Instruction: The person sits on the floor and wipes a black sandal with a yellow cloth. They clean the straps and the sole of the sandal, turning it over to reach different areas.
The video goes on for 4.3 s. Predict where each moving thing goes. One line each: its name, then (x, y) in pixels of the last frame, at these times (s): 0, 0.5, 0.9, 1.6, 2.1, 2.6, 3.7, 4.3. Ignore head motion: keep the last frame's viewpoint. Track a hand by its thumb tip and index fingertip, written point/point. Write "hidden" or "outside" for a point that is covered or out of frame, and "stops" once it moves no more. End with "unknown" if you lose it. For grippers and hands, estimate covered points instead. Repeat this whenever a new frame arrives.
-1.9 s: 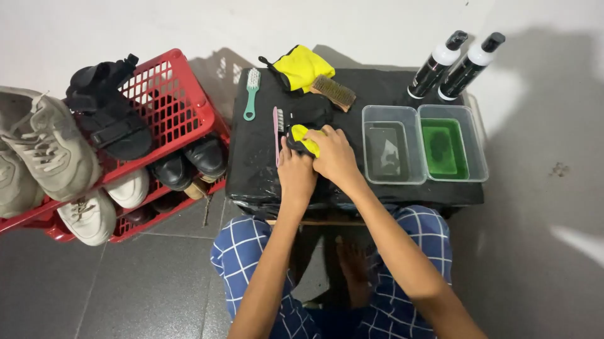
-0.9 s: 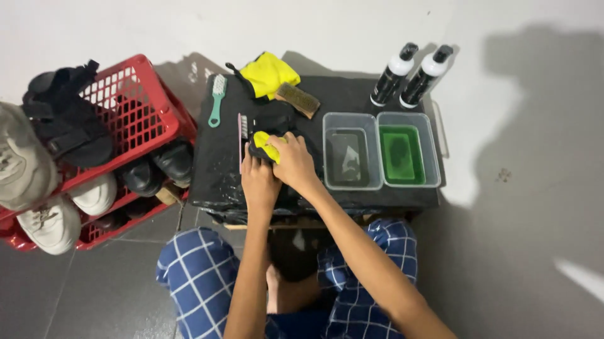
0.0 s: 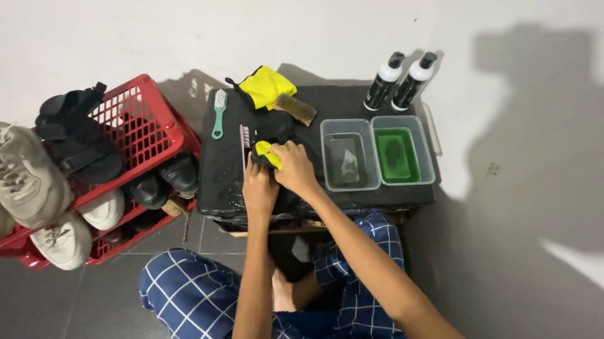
yellow and grey cloth: (267, 154) (268, 155) (267, 154) (269, 154) (270, 154) (282, 130) (275, 146) (276, 141)
right hand: (277, 172)/(272, 152) (275, 171)/(272, 151) (276, 169)/(273, 153) (277, 169)/(273, 151) (277, 170)/(274, 151) (285, 146)/(280, 125) (284, 162)/(273, 149) (281, 161)/(274, 146)

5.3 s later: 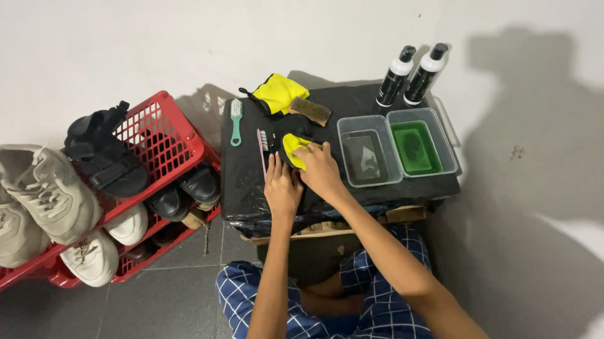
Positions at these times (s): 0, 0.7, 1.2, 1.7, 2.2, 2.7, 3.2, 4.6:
right hand: (304, 170)/(297, 154) (306, 170)/(299, 155) (306, 171)/(299, 156) (305, 159)/(297, 141) (305, 159)/(298, 137) (298, 161)/(293, 145) (301, 171)/(301, 155) (304, 155)/(302, 133)

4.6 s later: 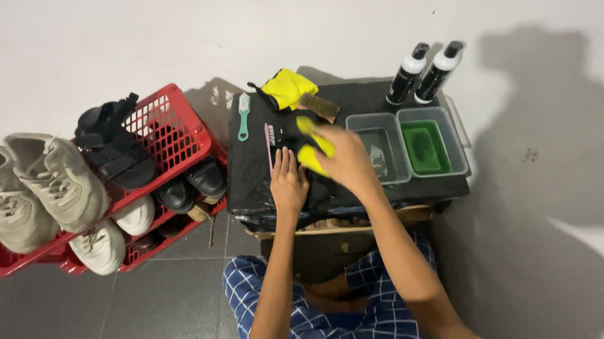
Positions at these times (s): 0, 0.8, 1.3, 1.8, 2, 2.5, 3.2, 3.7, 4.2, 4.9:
yellow and grey cloth: (315, 148) (313, 163) (309, 134) (312, 172) (314, 154) (307, 151) (313, 149) (311, 154) (315, 143) (309, 155)
right hand: (312, 152)/(311, 130) (307, 169)/(311, 158) (306, 147)/(301, 130) (308, 183)/(311, 173) (313, 160)/(314, 142) (306, 170)/(304, 153) (309, 158)/(309, 137) (309, 169)/(308, 154) (310, 157)/(309, 137) (305, 173)/(304, 160)

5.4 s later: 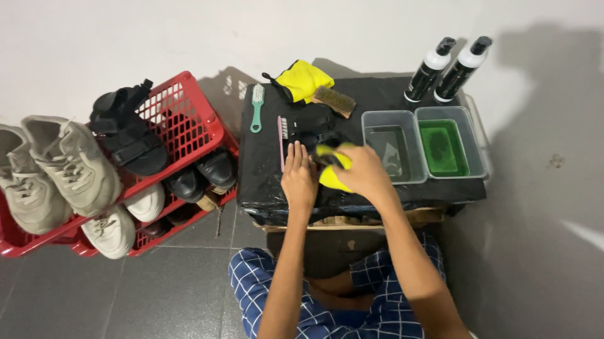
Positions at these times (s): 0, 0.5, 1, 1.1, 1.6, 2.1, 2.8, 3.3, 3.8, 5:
yellow and grey cloth: (333, 168) (328, 132) (330, 128) (327, 127) (325, 143) (327, 163) stops
left hand: (309, 158)/(304, 145) (311, 160)/(304, 145) (309, 158)/(304, 145) (309, 157)/(304, 145) (310, 161)/(305, 151) (314, 170)/(302, 145) stops
right hand: (327, 166)/(332, 155) (313, 151)/(316, 133) (322, 145)/(320, 122) (321, 140)/(321, 120) (315, 161)/(317, 150) (323, 185)/(321, 170) (326, 178)/(323, 170) (325, 178)/(325, 170) (326, 178)/(326, 170) (324, 175)/(324, 163)

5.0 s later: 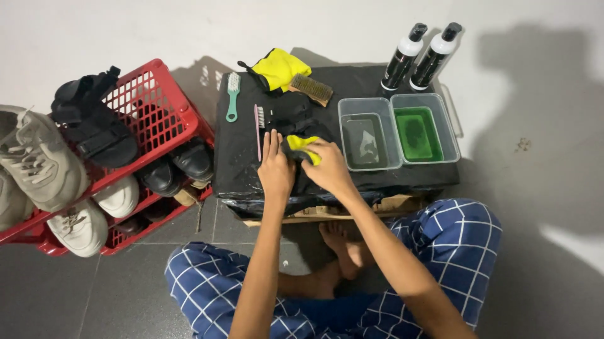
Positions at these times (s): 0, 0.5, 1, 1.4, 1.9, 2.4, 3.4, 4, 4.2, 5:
yellow and grey cloth: (303, 149) (322, 122) (327, 136) (322, 150) (293, 178) (298, 182) (305, 175) (310, 176) (309, 164) (315, 133)
left hand: (289, 155)/(279, 133) (289, 145)/(279, 133) (301, 200)/(302, 142) (299, 154)/(298, 137) (296, 154)/(290, 124) (295, 142)/(295, 123) (295, 145)/(295, 125) (293, 144)/(293, 124) (290, 147)/(292, 126) (293, 152)/(293, 140)
right hand: (300, 162)/(300, 150) (320, 115)/(320, 101) (328, 120)/(335, 118) (322, 138)/(323, 121) (300, 188)/(283, 176) (296, 201)/(283, 193) (301, 180)/(294, 162) (305, 159)/(318, 152) (323, 139)/(318, 143) (326, 153)/(334, 120)

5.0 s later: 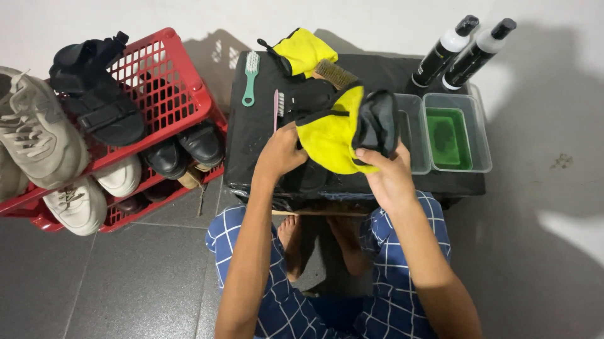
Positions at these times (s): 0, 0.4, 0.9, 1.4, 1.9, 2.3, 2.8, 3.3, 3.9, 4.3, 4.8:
yellow and grey cloth: (346, 132) (354, 151) (338, 170) (332, 179) (330, 178) (325, 181) (344, 171) (321, 176) (322, 177) (325, 172) (319, 186)
left hand: (317, 148)/(317, 135) (316, 140)/(317, 117) (316, 142)/(318, 118) stops
right hand: (356, 155)/(370, 120) (363, 165)/(375, 133) (340, 176)/(333, 148) (314, 189)/(300, 171) (317, 193)/(294, 175) (324, 196)/(299, 189) (359, 157)/(365, 125) (320, 192)/(297, 170) (318, 195)/(303, 186) (328, 185)/(306, 176) (327, 200)/(310, 201)

